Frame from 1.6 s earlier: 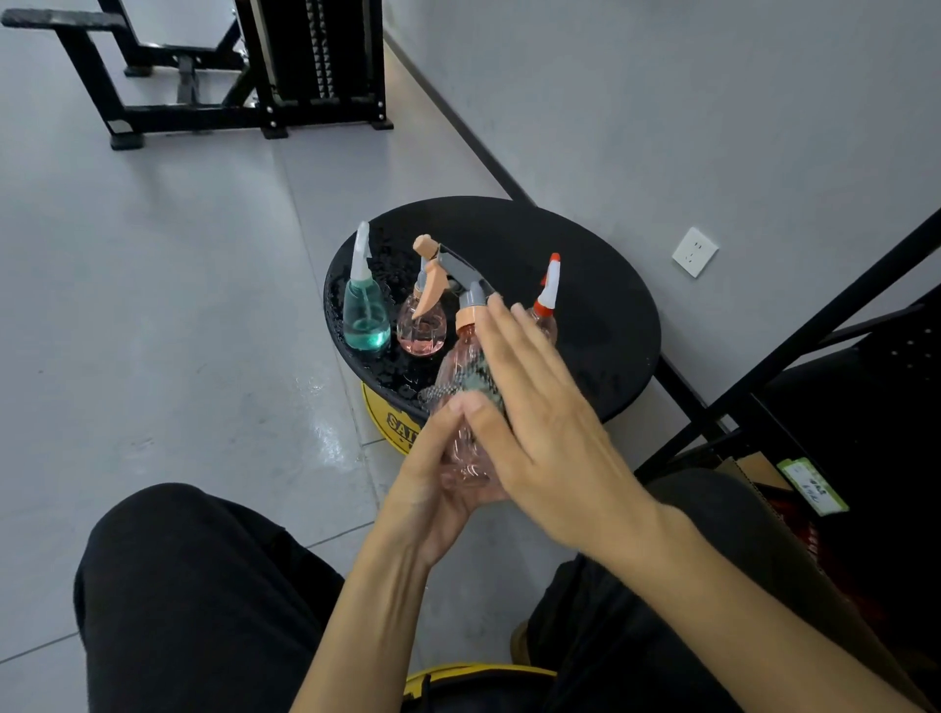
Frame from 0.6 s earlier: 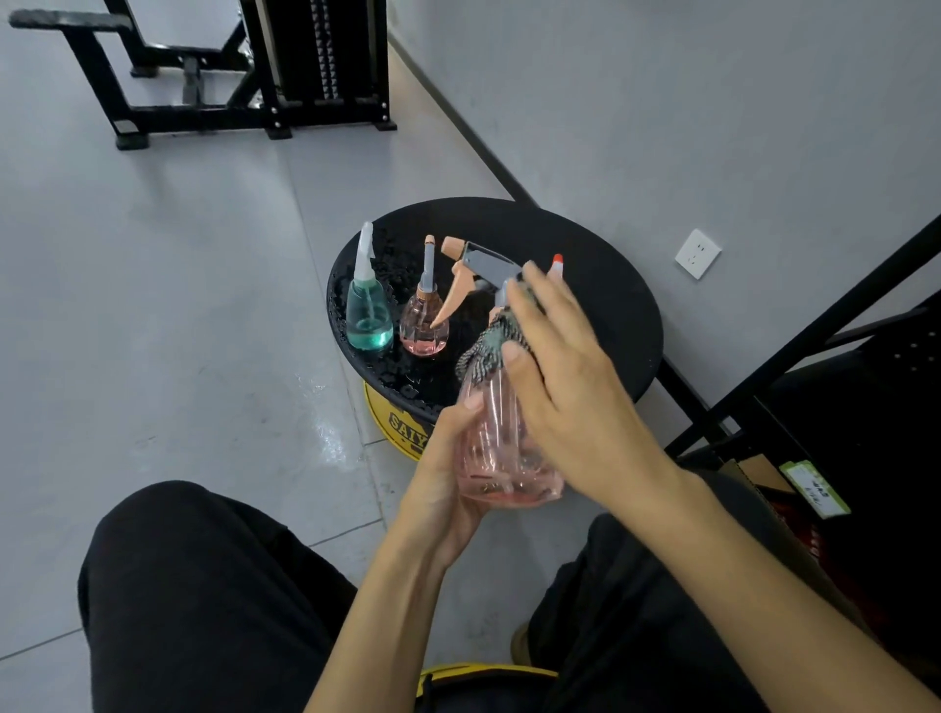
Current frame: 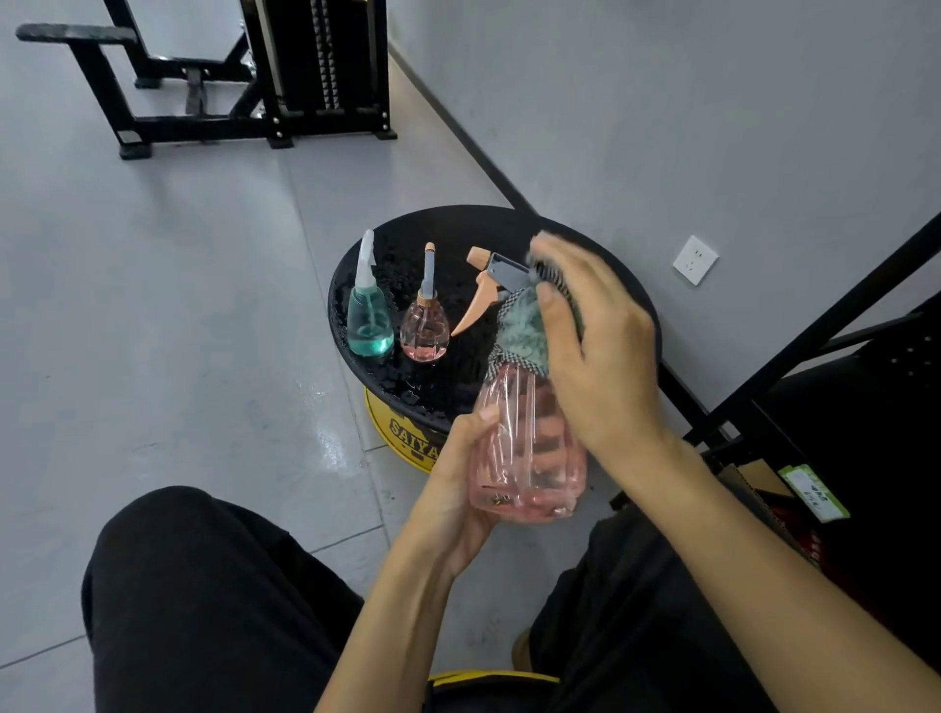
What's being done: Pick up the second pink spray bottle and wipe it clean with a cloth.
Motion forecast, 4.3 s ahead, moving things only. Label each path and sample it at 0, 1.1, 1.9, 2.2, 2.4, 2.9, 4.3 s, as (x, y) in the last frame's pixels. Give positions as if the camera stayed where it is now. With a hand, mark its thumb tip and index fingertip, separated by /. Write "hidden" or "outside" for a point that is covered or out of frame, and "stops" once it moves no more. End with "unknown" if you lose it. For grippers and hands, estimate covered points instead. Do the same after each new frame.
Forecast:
pink spray bottle with grey and peach trigger: (525, 391) (513, 391) (523, 393) (516, 396) (521, 393) (523, 390) (488, 391)
green cloth with checkered edge: (526, 320) (493, 318) (485, 307) (474, 301) (479, 305) (509, 322) (483, 391)
left hand: (509, 407)/(553, 403) (535, 438)/(563, 412) (550, 446)/(569, 416) (546, 441)/(562, 419) (544, 439)/(573, 419) (550, 448)/(571, 416) (499, 429)/(539, 424)
right hand: (547, 281)/(540, 235) (487, 296)/(474, 236) (484, 327)/(458, 268) (466, 327)/(443, 268) (478, 321)/(452, 264) (520, 308)/(506, 257) (482, 410)/(468, 339)

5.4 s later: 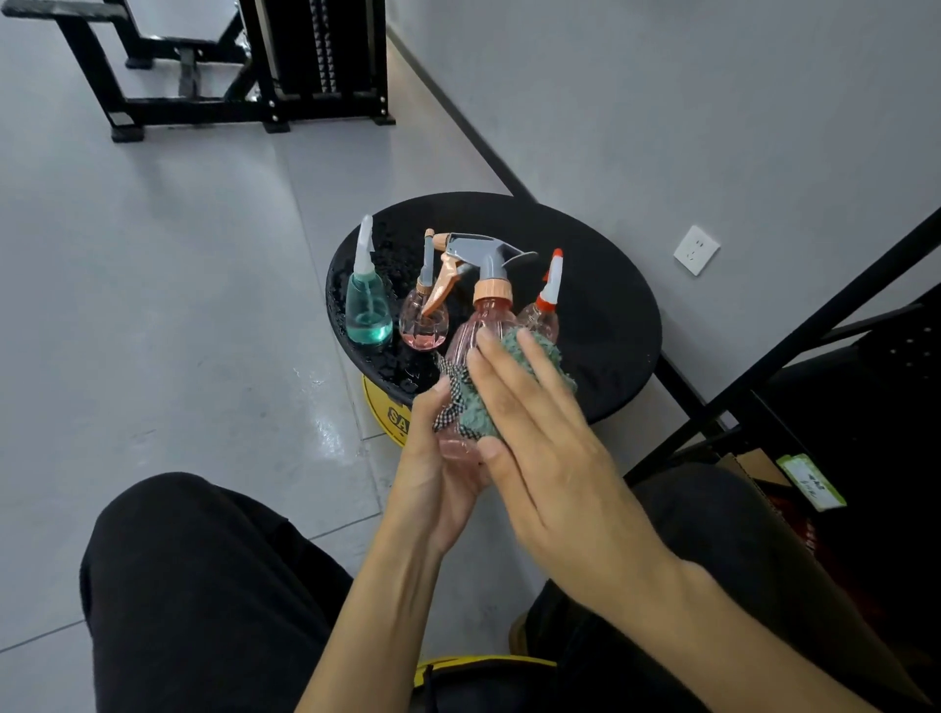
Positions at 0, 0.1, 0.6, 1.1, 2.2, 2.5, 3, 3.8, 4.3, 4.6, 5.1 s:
pink spray bottle with grey and peach trigger: (485, 353) (486, 352) (477, 357) (476, 359) (473, 373) (496, 376) (476, 373) (471, 352) (482, 341) (485, 333) (489, 320)
green cloth with checkered edge: (497, 388) (488, 367) (474, 382) (477, 384) (482, 385) (525, 325) (471, 381) (523, 382) (553, 351) (569, 361) (563, 361)
left hand: (454, 376)/(509, 372) (457, 380)/(510, 384) (445, 380)/(498, 378) (438, 375)/(499, 364) (448, 382)/(505, 387) (477, 380)/(532, 381) (464, 384)/(503, 385) (487, 360)/(496, 365) (496, 342)/(492, 345) (498, 353)/(491, 331) (490, 345)/(493, 313)
right hand: (487, 424)/(472, 341) (492, 377)/(482, 305) (477, 407)/(471, 325) (465, 424)/(457, 341) (486, 407)/(483, 327) (521, 326)/(504, 288) (478, 393)/(466, 322) (539, 360)/(525, 327) (568, 328)/(558, 310) (580, 335)/(569, 322) (573, 338)/(560, 324)

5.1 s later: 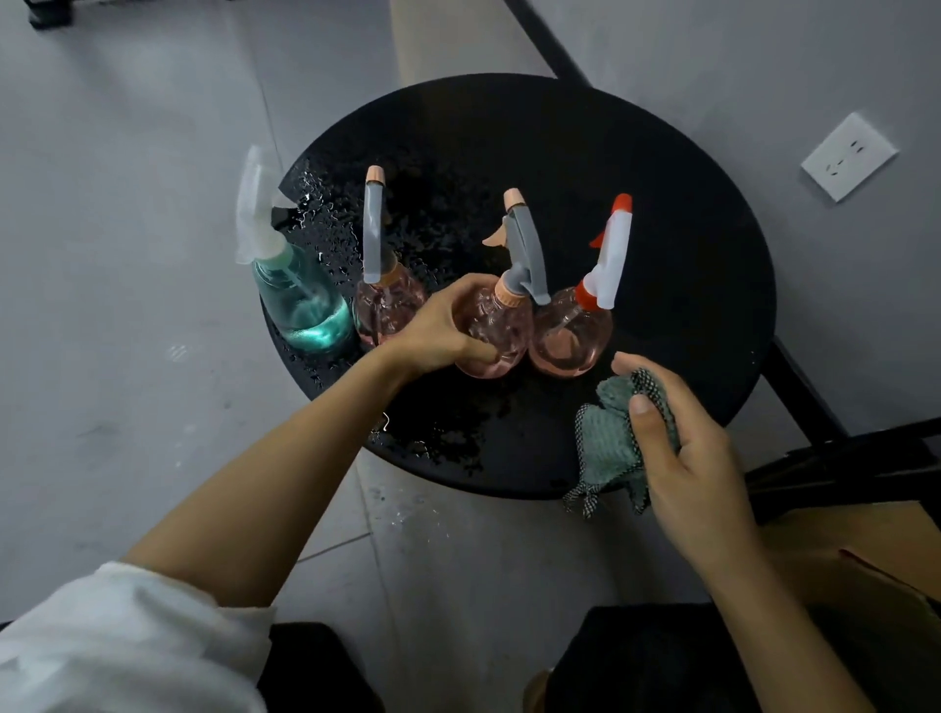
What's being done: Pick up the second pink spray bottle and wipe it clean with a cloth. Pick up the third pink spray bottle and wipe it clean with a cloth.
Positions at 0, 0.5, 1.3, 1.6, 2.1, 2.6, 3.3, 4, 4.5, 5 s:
pink spray bottle with grey and peach trigger: (500, 303) (488, 297) (469, 288) stops
pink spray bottle with white and red trigger: (581, 304) (581, 304) (589, 305) (592, 311) (582, 325) (551, 401) outside outside hidden outside
green cloth with checkered edge: (617, 438) (633, 437) (638, 431) (643, 429) (672, 433) (820, 370) (475, 660) outside outside outside
left hand: (493, 363)/(502, 300) (494, 355)/(467, 297) (589, 371)/(560, 277) (591, 388)/(580, 295) (594, 409)/(573, 317) (592, 485)/(554, 341) (264, 645)/(555, 576) outside outside outside
right hand: (640, 397)/(615, 356) (650, 393)/(632, 355) (661, 389)/(636, 349) (663, 387)/(644, 349) (712, 388)/(685, 336) outside/(920, 64) (554, 700)/(500, 410) unknown

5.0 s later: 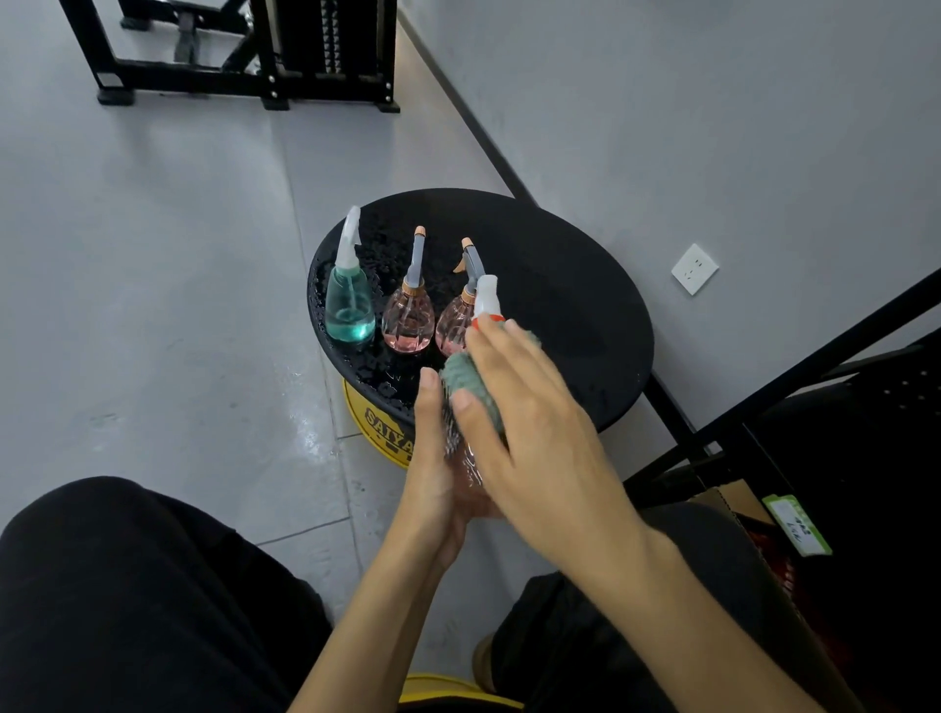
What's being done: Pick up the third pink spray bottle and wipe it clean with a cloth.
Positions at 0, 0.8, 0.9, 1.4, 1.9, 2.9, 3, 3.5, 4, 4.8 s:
pink spray bottle with white and red trigger: (485, 397) (494, 392) (494, 392) (502, 396) (507, 399) (513, 391) (517, 389) (509, 385) (508, 380) (488, 384)
green cloth with checkered edge: (473, 379) (484, 359) (484, 350) (487, 350) (495, 357) (505, 355) (511, 344) (499, 345) (505, 349) (470, 383)
left hand: (434, 367)/(515, 362) (462, 368)/(536, 388) (463, 368)/(540, 397) (472, 376)/(551, 414) (472, 381)/(548, 408) (482, 383)/(532, 384) (485, 384)/(545, 393) (481, 398)/(539, 396) (513, 397)/(542, 402) (453, 384)/(504, 377)
right hand: (455, 384)/(467, 317) (490, 351)/(492, 298) (495, 339)/(496, 287) (497, 339)/(495, 287) (504, 348)/(502, 296) (515, 349)/(515, 292) (526, 336)/(528, 284) (514, 329)/(513, 278) (515, 335)/(521, 287) (472, 385)/(471, 321)

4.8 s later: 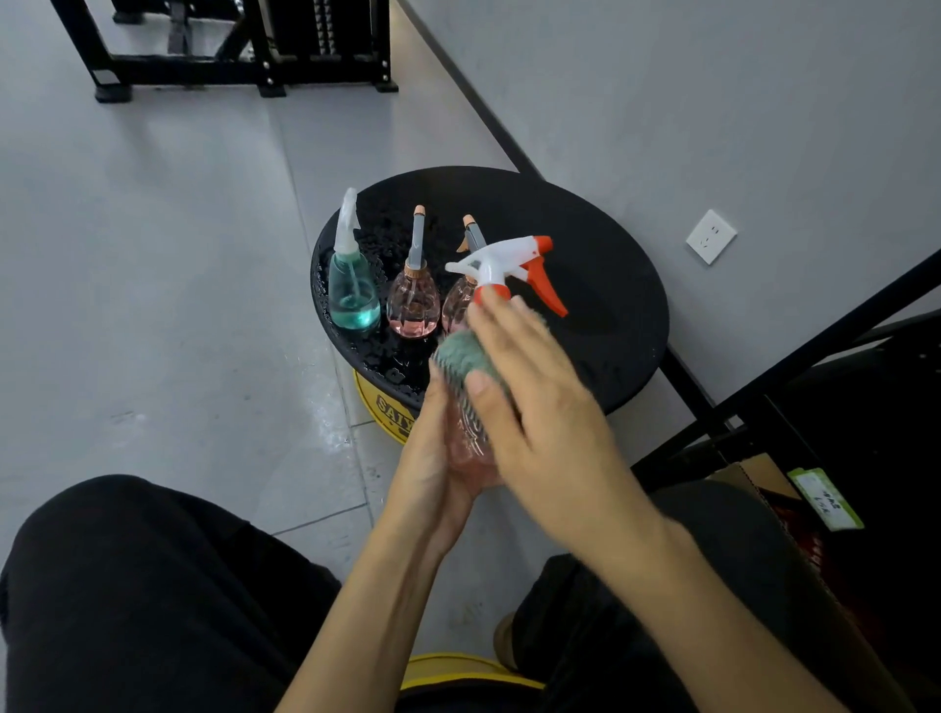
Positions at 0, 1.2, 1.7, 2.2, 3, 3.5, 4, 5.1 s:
pink spray bottle with white and red trigger: (491, 365) (493, 371) (482, 365) (489, 367) (506, 378) (494, 372) (502, 364) (527, 369)
green cloth with checkered edge: (470, 365) (464, 390) (454, 399) (467, 381) (480, 350) (482, 392) (500, 256) (515, 269)
left hand: (454, 367)/(507, 356) (484, 380)/(511, 360) (435, 366)/(508, 366) (446, 379)/(513, 366) (463, 375)/(522, 378) (467, 383)/(518, 382) (444, 361)/(529, 372) (476, 374)/(538, 376)
right hand: (472, 366)/(469, 298) (444, 407)/(459, 312) (466, 419)/(451, 337) (463, 393)/(465, 309) (484, 347)/(482, 277) (478, 403)/(459, 337) (504, 253)/(511, 191) (520, 261)/(507, 208)

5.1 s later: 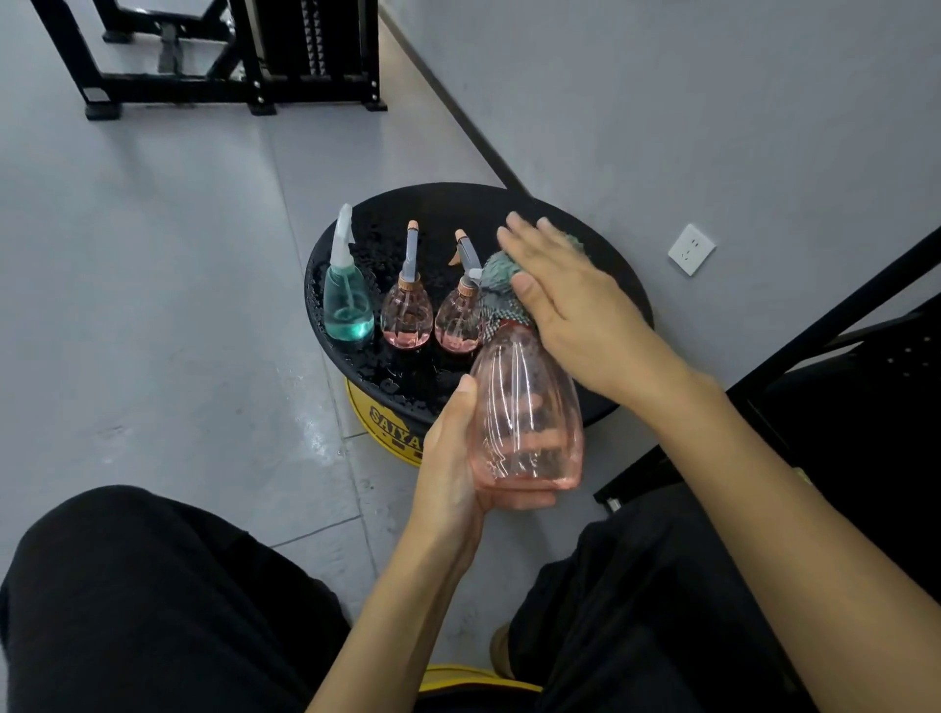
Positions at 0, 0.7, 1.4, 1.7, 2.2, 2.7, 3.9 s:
green cloth with checkered edge: (509, 279) (491, 293) (526, 278) (521, 285) (528, 284) (531, 285) (510, 277)
left hand: (475, 378)/(532, 380) (471, 379)/(534, 385) (501, 382)/(556, 388) (539, 425)/(551, 390) (547, 423)/(548, 382) (554, 427)/(548, 381) (545, 441)/(539, 374)
right hand: (514, 272)/(501, 223) (484, 306)/(452, 269) (540, 264)/(522, 222) (531, 302)/(506, 251) (547, 293)/(530, 241) (550, 278)/(534, 230) (512, 271)/(489, 230)

